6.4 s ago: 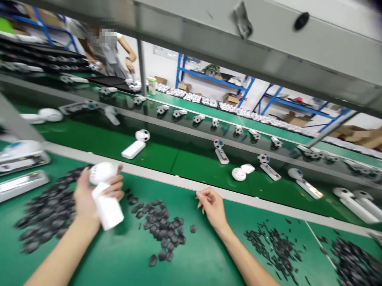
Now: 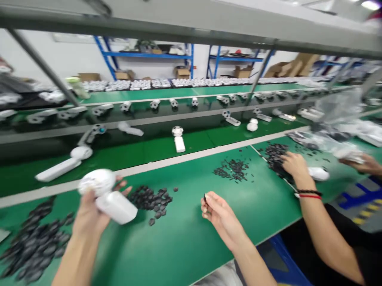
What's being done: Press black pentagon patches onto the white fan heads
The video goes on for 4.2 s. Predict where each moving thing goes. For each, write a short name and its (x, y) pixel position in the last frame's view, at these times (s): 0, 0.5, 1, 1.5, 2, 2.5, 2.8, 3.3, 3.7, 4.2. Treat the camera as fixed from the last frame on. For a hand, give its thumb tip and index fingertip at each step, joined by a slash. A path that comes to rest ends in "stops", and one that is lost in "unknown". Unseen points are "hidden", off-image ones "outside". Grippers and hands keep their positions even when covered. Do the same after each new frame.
white handheld fan: (109, 199) (153, 166) (147, 168) (145, 167) (146, 166) (148, 168) (147, 167) (151, 168) (143, 169) (138, 172)
black pentagon patch: (205, 198) (164, 151) (151, 170) (149, 165) (149, 163) (151, 164) (152, 164) (157, 165) (147, 169) hidden
black pentagon patch: (175, 189) (175, 189) (175, 189) (175, 189) (175, 189) (175, 189) (175, 189) (177, 191) (165, 184) (141, 167)
left hand: (102, 183)/(113, 176) (149, 160)/(152, 151) (144, 155)/(150, 154) (141, 158)/(145, 154) (154, 161)/(147, 155) (158, 164)/(152, 158) (158, 161)/(149, 156) (162, 162)/(154, 155) (148, 155)/(149, 159) (132, 162)/(146, 166)
right hand: (205, 195)/(205, 202) (161, 149)/(166, 155) (155, 169)/(151, 171) (151, 163)/(152, 167) (149, 165)/(151, 167) (149, 174)/(145, 154) (156, 169)/(155, 157) (181, 193)/(178, 191) (176, 182)/(173, 188) (139, 170)/(151, 172)

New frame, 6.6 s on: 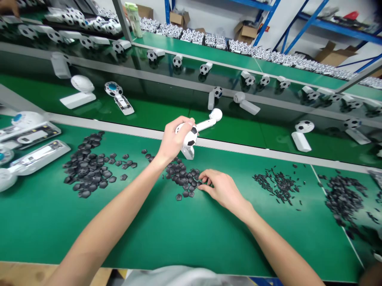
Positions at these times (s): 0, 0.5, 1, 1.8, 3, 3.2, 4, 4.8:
white handheld fan: (188, 140) (189, 140) (187, 139) (201, 117) (207, 122) (203, 117) (225, 129) (194, 112)
black pentagon patch: (199, 184) (200, 185) (219, 192) (223, 143) (218, 139) (221, 142) hidden (186, 134)
left hand: (197, 120)/(195, 131) (198, 120)/(193, 135) (197, 123)/(189, 141) (209, 145)/(205, 124) (217, 144)/(207, 137) (205, 133)/(197, 127) (233, 163)/(227, 154) (192, 115)/(190, 115)
right hand: (200, 186)/(199, 183) (204, 183)/(204, 186) (227, 194)/(220, 199) (224, 143)/(226, 150) (221, 144)/(217, 143) (220, 149)/(216, 149) (221, 172)/(210, 127) (209, 179)/(207, 176)

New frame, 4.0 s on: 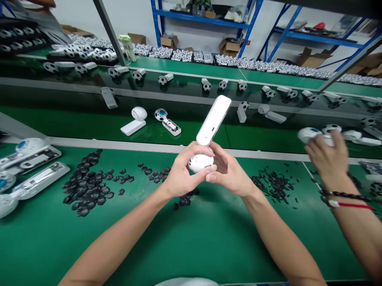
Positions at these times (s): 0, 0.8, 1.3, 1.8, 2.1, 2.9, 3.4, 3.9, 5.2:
white handheld fan: (207, 138) (180, 126) (174, 123) (183, 126) (184, 126) (192, 129) (203, 140) (207, 148) hidden
black pentagon patch: hidden (175, 146) (180, 142) (177, 145) (185, 150) hidden hidden hidden hidden
black pentagon patch: (196, 191) (196, 191) (195, 195) (203, 169) (205, 160) (220, 168) hidden hidden hidden
left hand: (216, 168)/(211, 160) (176, 130)/(177, 129) (174, 131)/(173, 122) (180, 134)/(187, 129) (187, 138)/(194, 132) (200, 160)/(202, 143) (184, 146)/(192, 154) (190, 143)/(188, 161) unknown
right hand: (204, 177)/(196, 138) (203, 186)/(202, 183) (198, 195)/(197, 196) (201, 175)/(197, 168) (208, 161)/(201, 166) (219, 169)/(217, 177) (191, 162)/(201, 164) (187, 167)/(193, 160) (207, 170)/(211, 171)

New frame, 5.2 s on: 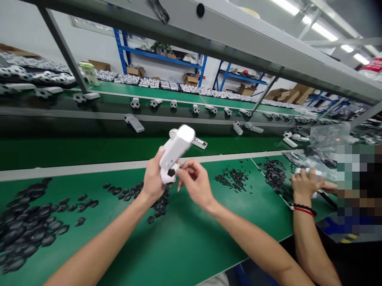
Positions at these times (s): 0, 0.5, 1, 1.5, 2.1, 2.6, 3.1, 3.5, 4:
white handheld fan: hidden (148, 147) (139, 143) (130, 141) (152, 153) (184, 182) (185, 190) (188, 195) (187, 197)
black pentagon patch: hidden (154, 161) (149, 153) (143, 154) hidden hidden hidden hidden hidden
black pentagon patch: hidden hidden hidden (168, 193) (178, 177) (193, 159) (190, 172) (188, 178) (185, 184)
right hand: (174, 169)/(180, 173) (180, 175)/(183, 180) (170, 196)/(169, 192) (171, 195)/(171, 200) (177, 176)/(177, 178) (192, 158)/(193, 160) (187, 172)/(190, 173) (187, 178)/(189, 181) (187, 184)/(186, 190)

